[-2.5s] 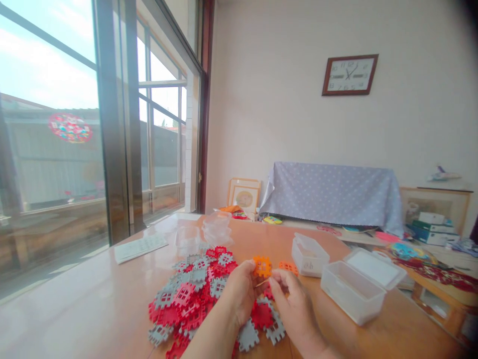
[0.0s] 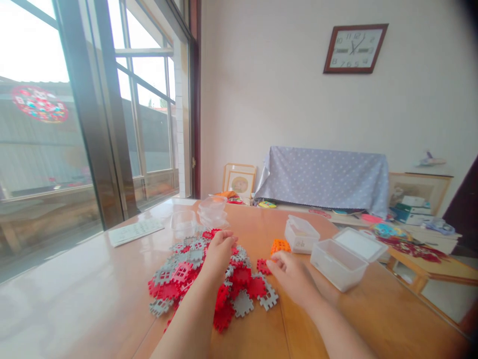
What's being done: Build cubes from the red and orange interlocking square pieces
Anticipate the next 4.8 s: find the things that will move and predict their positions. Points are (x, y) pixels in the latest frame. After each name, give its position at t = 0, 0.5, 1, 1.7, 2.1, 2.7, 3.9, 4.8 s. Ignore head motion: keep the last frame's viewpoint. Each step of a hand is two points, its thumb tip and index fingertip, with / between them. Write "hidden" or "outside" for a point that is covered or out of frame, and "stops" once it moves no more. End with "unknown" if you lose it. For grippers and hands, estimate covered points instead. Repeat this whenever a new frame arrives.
red interlocking square piece: hidden hidden (236, 252) (221, 236) (216, 235) (248, 250) (272, 287) hidden
red interlocking square piece: (256, 287) (256, 287) (256, 287) (256, 287) (256, 287) (256, 287) (256, 287) (239, 292)
left hand: (237, 239)/(235, 235) (245, 290)/(250, 276) (231, 252)/(232, 256) (221, 238)/(223, 240) (216, 237)/(217, 238) (247, 250)/(244, 245) (242, 272)/(250, 273) (244, 245)/(245, 241)
right hand: (271, 263)/(272, 265) (258, 298)/(255, 276) (248, 283)/(246, 259) (265, 281)/(254, 265) (254, 291)/(240, 274) (261, 273)/(266, 245) (277, 289)/(274, 294) (239, 303)/(240, 280)

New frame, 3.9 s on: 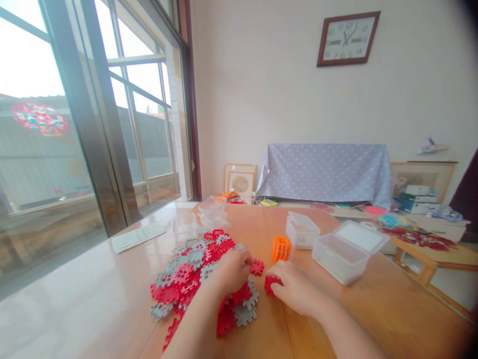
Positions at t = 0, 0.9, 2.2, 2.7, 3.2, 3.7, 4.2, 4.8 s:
red interlocking square piece: (241, 293) (239, 291) (275, 278) (275, 284) (273, 287) stops
left hand: (243, 271)/(251, 271) (243, 244)/(245, 240) (255, 253)/(252, 249) (252, 250)/(250, 249) (239, 242)/(237, 242) (194, 234)/(194, 233) (190, 236)/(194, 239) (190, 236)/(196, 239)
right hand: (278, 286)/(275, 291) (240, 301)/(240, 279) (277, 281)/(273, 272) (277, 293)/(278, 290) (270, 285)/(266, 269) (244, 279)/(238, 266) (222, 245)/(219, 239) (222, 250)/(218, 247)

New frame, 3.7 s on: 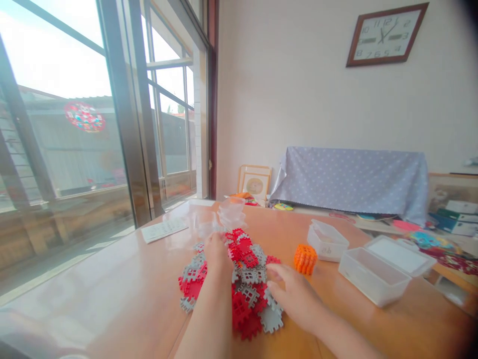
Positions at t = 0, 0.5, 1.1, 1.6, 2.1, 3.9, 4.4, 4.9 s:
orange interlocking square piece: hidden hidden hidden hidden hidden (237, 233) (252, 235) (265, 242)
right hand: (272, 283)/(265, 269) (245, 246)/(242, 239) (244, 251)/(241, 247) (247, 241)/(243, 237) (234, 256)/(232, 253) (241, 236)/(239, 241) (255, 236)/(250, 235) (277, 249)/(273, 231)

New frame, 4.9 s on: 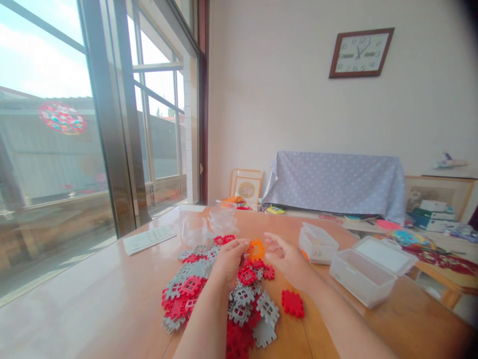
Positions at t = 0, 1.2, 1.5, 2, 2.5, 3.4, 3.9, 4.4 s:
orange interlocking square piece: (256, 249) (301, 249) (301, 250) (297, 255) stops
left hand: (251, 244)/(251, 244) (249, 243)/(245, 244) (248, 243)/(245, 244) (245, 242)/(241, 242) (221, 239)/(219, 238) (201, 249)/(204, 248) stops
right hand: (269, 256)/(265, 236) (306, 258)/(303, 245) (305, 260)/(302, 247) (304, 256)/(302, 246) (286, 252)/(282, 245) (237, 284)/(239, 287) (233, 278)/(230, 280) (231, 282)/(232, 283)

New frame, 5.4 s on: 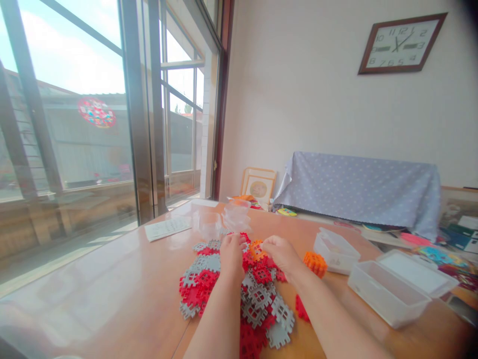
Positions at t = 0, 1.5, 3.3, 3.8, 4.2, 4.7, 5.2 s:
orange interlocking square piece: (258, 250) (266, 251) (315, 254) stops
left hand: (241, 235)/(241, 236) (264, 243)/(262, 240) (261, 241)/(257, 241) (261, 239)/(257, 241) (255, 238)/(253, 239) (262, 241)/(262, 246) (273, 245)/(271, 247)
right hand: (263, 245)/(263, 249) (275, 246)/(270, 244) (322, 262)/(319, 243) (333, 256)/(327, 249) (305, 297)/(306, 293) (297, 299)/(293, 292) (306, 298)/(302, 282)

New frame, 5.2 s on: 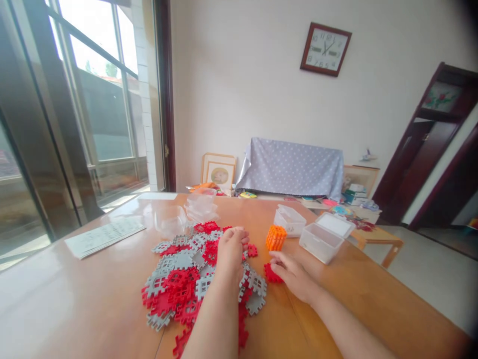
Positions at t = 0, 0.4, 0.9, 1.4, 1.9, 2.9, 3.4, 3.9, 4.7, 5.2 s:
red interlocking square piece: (273, 272) (273, 271) (276, 269) (276, 272) (279, 271) (283, 272) (283, 272) (283, 272) hidden hidden
red interlocking square piece: hidden hidden hidden hidden hidden hidden hidden (280, 255) (278, 270) (277, 271)
left hand: (246, 229)/(244, 231) (252, 232)/(248, 234) (251, 233)/(246, 234) (253, 235)/(248, 236) (246, 233)/(241, 234) (248, 256)/(249, 249) (251, 245)/(251, 247) (276, 244)/(272, 250) (264, 260)/(268, 263) (268, 270)/(270, 265)
right hand: (275, 266)/(270, 255) (280, 281)/(272, 256) (286, 274)/(277, 250) (286, 282)/(274, 259) (283, 281)/(273, 261) (278, 274)/(272, 262) (280, 278)/(273, 262) (283, 266)/(279, 241) (283, 279)/(275, 258) (291, 286)/(291, 277)

